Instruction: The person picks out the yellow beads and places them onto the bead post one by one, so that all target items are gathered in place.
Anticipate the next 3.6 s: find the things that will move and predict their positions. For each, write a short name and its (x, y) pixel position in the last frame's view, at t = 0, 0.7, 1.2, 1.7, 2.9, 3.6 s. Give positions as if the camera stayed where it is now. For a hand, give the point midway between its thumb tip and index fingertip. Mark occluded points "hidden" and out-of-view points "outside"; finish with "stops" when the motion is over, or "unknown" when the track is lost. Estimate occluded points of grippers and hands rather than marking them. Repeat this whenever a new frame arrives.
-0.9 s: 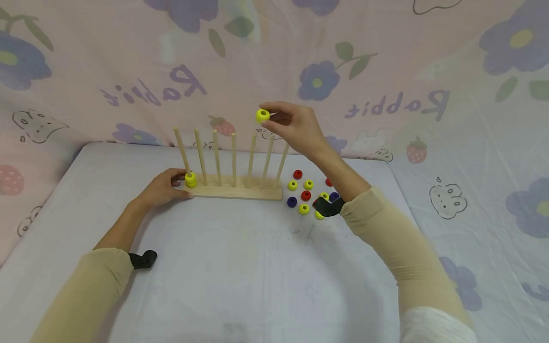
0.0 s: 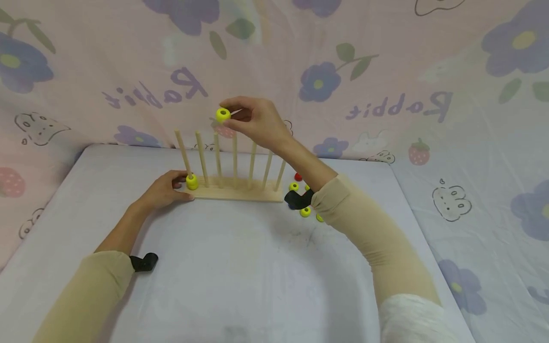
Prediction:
yellow bead: (223, 114) (194, 118) (181, 120) (176, 125) (181, 147) (190, 176)
right hand: (223, 115) (193, 118) (180, 122) (176, 126) (179, 135) (181, 118)

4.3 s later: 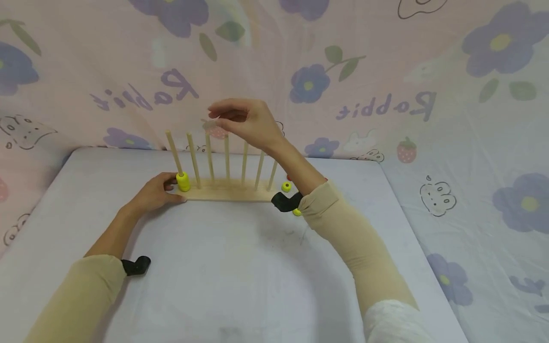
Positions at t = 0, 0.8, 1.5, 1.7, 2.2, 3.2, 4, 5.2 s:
yellow bead: hidden (316, 197) (316, 197) (316, 197) (316, 197) (316, 197) (316, 196) (321, 180)
right hand: (213, 116) (261, 123) (297, 139) (304, 145) (319, 169) (325, 193) (319, 198) (325, 182)

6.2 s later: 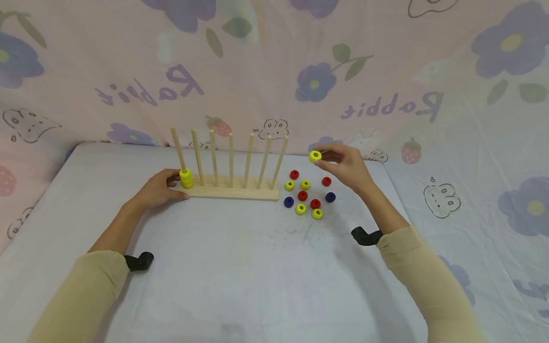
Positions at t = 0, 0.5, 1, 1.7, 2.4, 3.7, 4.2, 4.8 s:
yellow bead: (315, 155) (304, 141) (287, 130) (250, 124) (213, 119) (172, 121) (171, 126) (173, 132)
right hand: (318, 157) (308, 142) (289, 132) (252, 125) (212, 120) (171, 122) (171, 128) (172, 134)

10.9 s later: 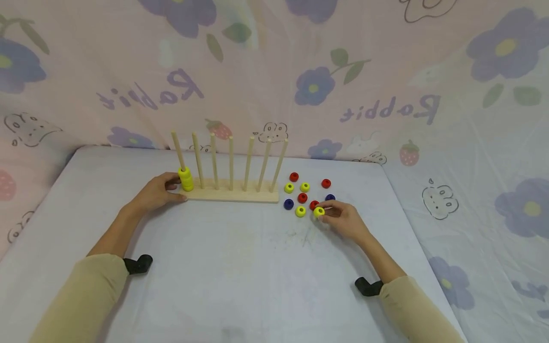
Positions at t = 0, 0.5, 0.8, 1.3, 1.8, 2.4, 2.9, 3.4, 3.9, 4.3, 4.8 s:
yellow bead: (319, 212) (313, 199) (312, 191) (309, 168) (305, 152) (286, 135) (261, 126) (232, 122) (205, 122) (185, 120) (174, 124)
right hand: (321, 213) (316, 201) (313, 193) (312, 170) (307, 153) (288, 135) (263, 126) (232, 121) (204, 121) (185, 119) (174, 124)

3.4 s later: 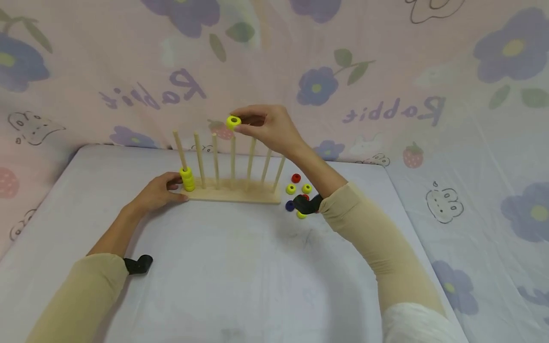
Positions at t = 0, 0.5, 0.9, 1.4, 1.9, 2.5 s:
yellow bead: (233, 122) (206, 122) (187, 120) (175, 124) (174, 129) (177, 141)
right hand: (234, 121) (206, 121) (186, 119) (176, 124) (174, 129) (175, 131)

